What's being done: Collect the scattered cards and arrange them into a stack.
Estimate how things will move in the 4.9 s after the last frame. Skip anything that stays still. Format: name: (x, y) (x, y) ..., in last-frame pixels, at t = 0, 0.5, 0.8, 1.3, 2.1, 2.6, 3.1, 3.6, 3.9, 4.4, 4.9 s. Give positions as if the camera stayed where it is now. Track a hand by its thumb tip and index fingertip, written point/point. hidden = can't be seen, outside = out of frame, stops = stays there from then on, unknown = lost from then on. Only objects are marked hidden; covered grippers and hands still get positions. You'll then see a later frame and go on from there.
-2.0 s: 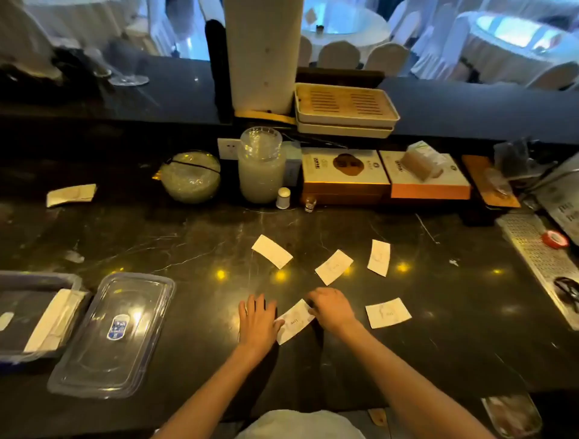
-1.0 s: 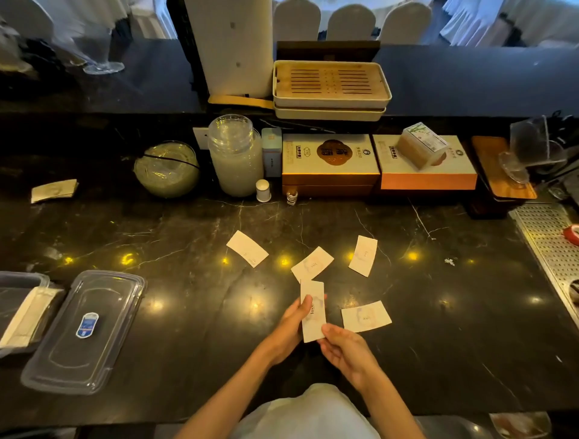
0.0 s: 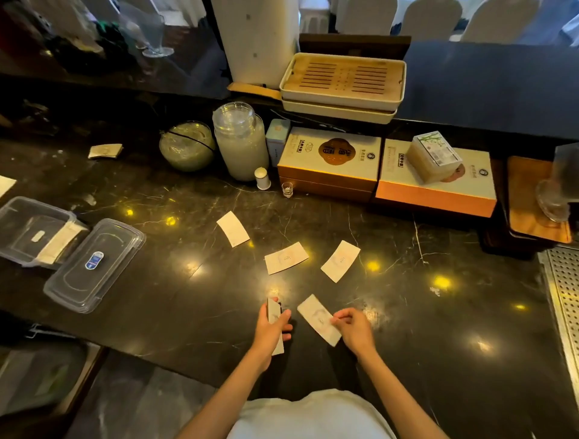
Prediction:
white paper cards: (275, 326) (302, 294) (296, 288) (287, 285) (200, 290) (172, 288) (182, 275) (171, 264) (163, 257) (152, 274) (131, 256)
white paper card: (319, 320) (301, 296) (295, 291) (288, 287) hidden hidden hidden hidden hidden hidden hidden
white paper card: (340, 261) (340, 261) (337, 265) (326, 272) (202, 290) (174, 288) hidden hidden hidden hidden hidden
white paper card: (286, 258) (286, 258) (286, 258) (286, 258) (279, 262) (266, 272) (195, 272) (182, 264) hidden hidden hidden
white paper card: (233, 228) (233, 228) (233, 228) (233, 228) (233, 228) (233, 228) (233, 228) (232, 227) (236, 227) (233, 232) (217, 249)
left hand: (291, 312)/(279, 300) (307, 278)/(307, 272) (302, 271)/(301, 266) (295, 269)/(288, 264) (201, 269)/(205, 269) (175, 267)/(180, 272) (182, 257)/(189, 255) (170, 250)/(175, 244) (164, 246)/(167, 236) (158, 263)/(162, 257) (138, 242)/(144, 247)
right hand: (333, 320)/(334, 318) (331, 292)/(327, 291) (349, 264)/(334, 245) (332, 271)/(339, 270) (278, 263)/(274, 243) (256, 264)/(264, 259) (183, 266)/(189, 270) (215, 237)/(235, 222) (219, 243)/(235, 232) (199, 258)/(215, 241) (199, 270)/(208, 262)

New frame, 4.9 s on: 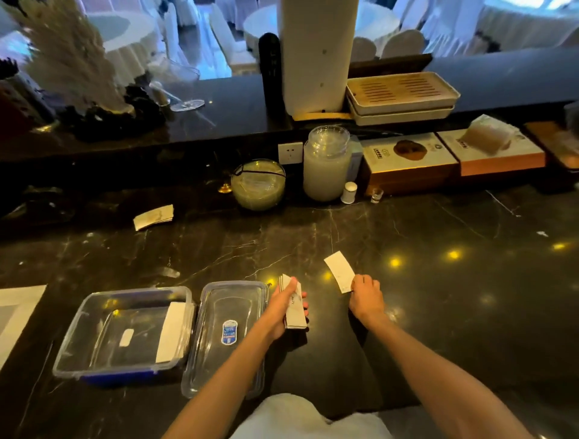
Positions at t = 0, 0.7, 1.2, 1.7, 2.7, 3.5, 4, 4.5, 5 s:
white paper cards: (293, 302) (256, 314) (176, 324) (93, 287) (123, 210) (139, 231) (150, 213) (155, 219) (150, 214)
white paper card: (341, 272) (292, 279) (197, 315) hidden hidden hidden hidden hidden hidden
left hand: (299, 282)/(298, 288) (255, 275)/(280, 303) (186, 283)/(205, 320) (99, 263)/(114, 258) (102, 220)/(105, 217) (133, 236)/(135, 223) (131, 215)/(135, 208) (143, 221)/(137, 211) (140, 219)/(138, 206)
right hand: (357, 292)/(357, 282) (303, 303)/(300, 293) (205, 321)/(194, 311) (80, 285)/(103, 283) (121, 226)/(133, 218) (153, 236)/(142, 219) (161, 210)/(166, 209) (167, 214)/(176, 207) (165, 222)/(160, 197)

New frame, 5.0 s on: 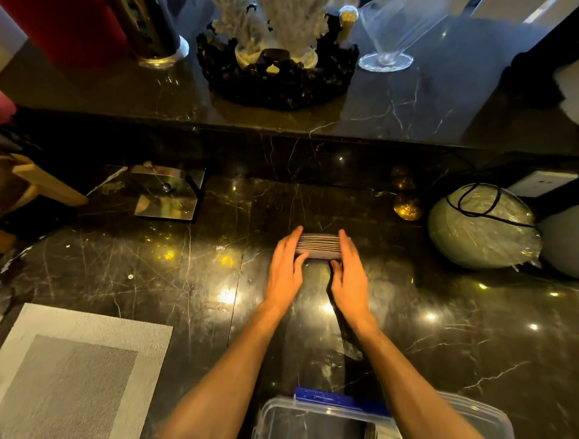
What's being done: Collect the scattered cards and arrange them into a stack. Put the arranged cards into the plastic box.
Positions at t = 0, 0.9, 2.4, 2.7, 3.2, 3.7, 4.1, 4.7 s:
white paper cards: (318, 246) (320, 242) outside outside outside outside outside outside
left hand: (304, 251)/(300, 228) (305, 251)/(303, 225) outside outside outside outside outside outside
right hand: (335, 260)/(343, 227) (330, 264)/(341, 229) outside outside outside outside outside outside

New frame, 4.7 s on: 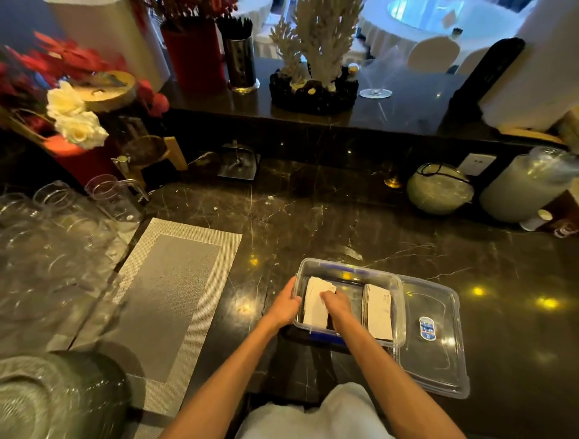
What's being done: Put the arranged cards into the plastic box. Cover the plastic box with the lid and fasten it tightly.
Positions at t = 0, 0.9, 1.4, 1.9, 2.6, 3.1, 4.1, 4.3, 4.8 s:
white paper cards: (318, 302) (310, 299) (310, 300) (301, 291) (311, 297) stops
clear plastic lid with blue label: (429, 333) (429, 333) (429, 333) (429, 333) (441, 340) (485, 316) (348, 294) stops
left hand: (301, 297)/(306, 277) (300, 297)/(299, 274) (301, 297)/(299, 275) (347, 275)/(340, 253) (435, 302)/(427, 283) (476, 269)/(467, 260) (299, 279)/(295, 277) (303, 285)/(299, 282) (304, 286)/(300, 284)
right hand: (324, 293)/(324, 294) (315, 302)/(310, 295) (316, 279)/(305, 287) (418, 293)/(412, 293) (452, 399)/(467, 354) (509, 357)/(533, 349) (393, 300)/(400, 288) (397, 305)/(406, 292) (396, 303)/(407, 293)

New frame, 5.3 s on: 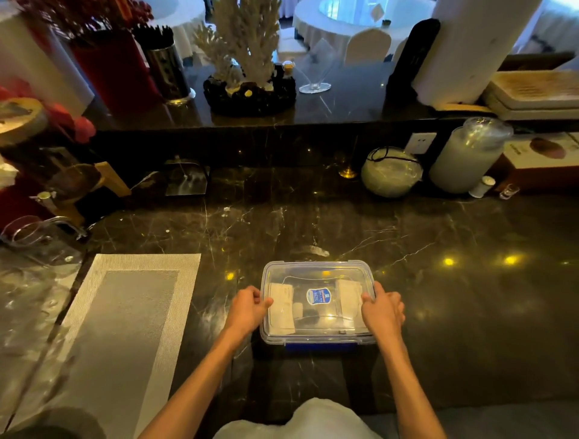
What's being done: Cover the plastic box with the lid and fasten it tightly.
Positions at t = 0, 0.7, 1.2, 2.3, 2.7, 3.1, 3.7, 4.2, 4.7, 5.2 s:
left hand: (271, 298)/(265, 296) (272, 299)/(264, 292) (270, 298)/(277, 255) (319, 267)/(321, 259) (313, 295)/(312, 276) (297, 362)/(309, 311) (300, 350)/(308, 319) (302, 348)/(307, 321) (282, 323)/(278, 294) (257, 313)/(253, 295)
right hand: (366, 293)/(376, 281) (367, 297)/(377, 281) (337, 287)/(353, 264) (337, 287)/(353, 264) (338, 288)/(354, 265) (337, 315)/(340, 286) (341, 350)/(353, 311) (342, 346)/(349, 316) (358, 334)/(366, 303) (376, 311)/(363, 298)

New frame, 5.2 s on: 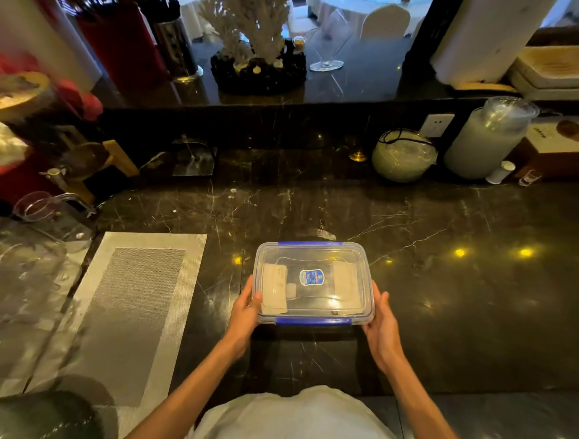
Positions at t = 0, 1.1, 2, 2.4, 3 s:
clear plastic lid with blue label: (312, 280) (311, 252) (308, 153) (308, 143) (308, 142)
clear plastic box with blue latches: (312, 285) (311, 257) (308, 157) (308, 147) (309, 147)
left hand: (261, 292)/(257, 275) (301, 283)/(291, 253) (301, 174)/(293, 157) (300, 163)/(293, 148) (300, 160)/(293, 143)
right hand: (382, 294)/(368, 282) (319, 281)/(326, 255) (314, 170)/(319, 156) (314, 159)/(320, 146) (312, 158)/(317, 144)

